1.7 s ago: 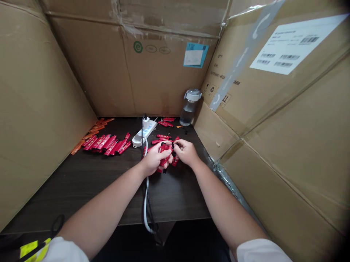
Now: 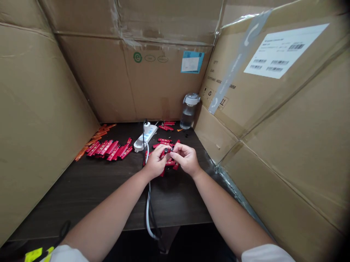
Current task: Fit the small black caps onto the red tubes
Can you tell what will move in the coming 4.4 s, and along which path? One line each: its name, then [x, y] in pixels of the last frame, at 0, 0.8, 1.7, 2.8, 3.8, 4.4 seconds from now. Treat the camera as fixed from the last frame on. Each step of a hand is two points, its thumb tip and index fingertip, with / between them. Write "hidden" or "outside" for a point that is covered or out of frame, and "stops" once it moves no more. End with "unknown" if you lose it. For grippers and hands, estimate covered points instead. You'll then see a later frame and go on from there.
left hand: [171, 152]/[174, 150] [169, 151]/[171, 147] [167, 156]/[174, 153] [161, 152]/[169, 146] [171, 152]/[171, 150] [171, 151]/[171, 151]
right hand: [171, 153]/[175, 155] [171, 154]/[171, 153] [172, 157]/[175, 160] [176, 142]/[177, 144] [172, 150]/[172, 151] [172, 152]/[169, 156]

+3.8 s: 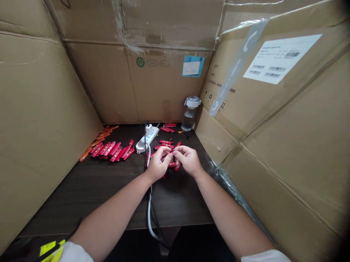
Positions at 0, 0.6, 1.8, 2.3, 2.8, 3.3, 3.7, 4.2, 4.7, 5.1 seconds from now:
left hand: [172, 154]/[172, 151] [173, 152]/[173, 152] [171, 150]/[171, 152] [172, 153]/[173, 150] [171, 152]/[174, 150] [169, 150]/[172, 147] [173, 159]/[176, 150] [150, 139]/[152, 134] [137, 152]/[133, 143] [137, 153]/[135, 147]
right hand: [174, 152]/[174, 152] [173, 154]/[170, 158] [175, 149]/[174, 153] [172, 154]/[173, 153] [176, 150]/[179, 151] [176, 150]/[176, 151] [181, 152]/[178, 151] stops

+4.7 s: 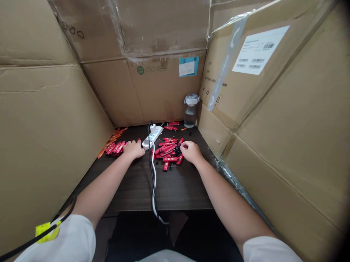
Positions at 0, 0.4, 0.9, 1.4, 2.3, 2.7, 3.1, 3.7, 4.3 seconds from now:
red tube: hidden hidden [135, 162] [132, 154] [162, 139] [168, 146] [160, 145] [165, 146] [170, 151]
red tube: hidden hidden hidden hidden [183, 141] [179, 148] [179, 146] hidden hidden
left hand: [143, 149]/[140, 142] [143, 150]/[142, 145] [139, 151]/[142, 147] [137, 147]/[137, 141] [168, 135]/[165, 132] [176, 142]/[174, 144] [169, 144]/[165, 147] [173, 143]/[172, 142] [177, 152]/[176, 149]
right hand: [181, 147]/[181, 148] [181, 147]/[180, 149] [181, 148]/[180, 151] [182, 147]/[181, 148] [176, 141]/[177, 144] [171, 149]/[170, 151] [174, 146]/[173, 146] [173, 148]/[170, 152] [174, 145]/[173, 147]

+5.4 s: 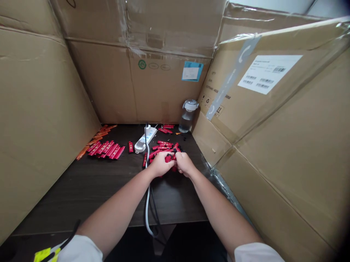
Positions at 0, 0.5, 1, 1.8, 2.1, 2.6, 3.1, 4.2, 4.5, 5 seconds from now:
left hand: [175, 161]/[177, 161] [176, 163]/[179, 162] [175, 155]/[171, 148] [175, 157]/[177, 151] [174, 157]/[174, 149] [176, 154]/[174, 147] [175, 164]/[176, 145] [176, 158]/[177, 152] stops
right hand: [176, 154]/[175, 160] [174, 153]/[175, 159] [174, 151]/[173, 153] [174, 155]/[176, 156] [180, 148]/[182, 149] [179, 147]/[179, 149] [171, 154]/[172, 153] [176, 148]/[176, 151] [174, 150]/[175, 154] [174, 153]/[173, 158]

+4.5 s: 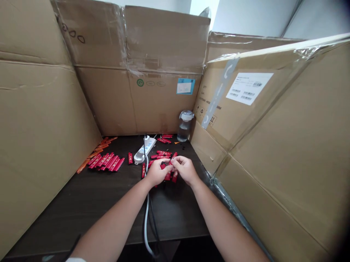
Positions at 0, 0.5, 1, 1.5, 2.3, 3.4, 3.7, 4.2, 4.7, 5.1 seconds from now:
red tube: hidden hidden hidden hidden hidden hidden hidden hidden [179, 163] [169, 166]
left hand: [173, 166]/[173, 163] [174, 167]/[173, 161] [175, 166]/[175, 162] [176, 168]/[176, 160] [174, 168]/[174, 162] [170, 167]/[175, 166] [171, 169]/[176, 169] [170, 166]/[173, 161] [174, 167]/[172, 161] [170, 170]/[172, 155]

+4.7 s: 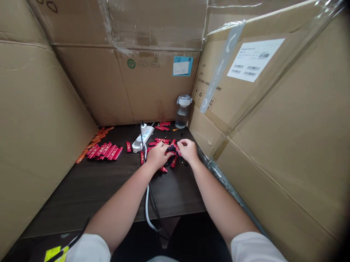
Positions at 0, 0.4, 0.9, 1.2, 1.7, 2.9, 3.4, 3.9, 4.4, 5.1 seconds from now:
red tube: [177, 149] [167, 152] [167, 155] [167, 151] [167, 151] [169, 152] [166, 149] [166, 150] [165, 149] hidden
left hand: [173, 153]/[170, 148] [168, 157]/[170, 142] [170, 147]/[172, 146] [171, 151]/[171, 146] [172, 152]/[172, 145] [173, 154]/[175, 148] [172, 150]/[168, 147] [173, 153]/[171, 148] [171, 150]/[170, 145] [164, 145]/[165, 136]
right hand: [177, 142]/[178, 144] [165, 154]/[164, 152] [173, 147]/[169, 145] [172, 147]/[169, 147] [173, 148]/[171, 152] [173, 146]/[174, 153] [171, 147]/[170, 148] [171, 150]/[172, 150] [176, 144]/[178, 145] [172, 144]/[172, 146]

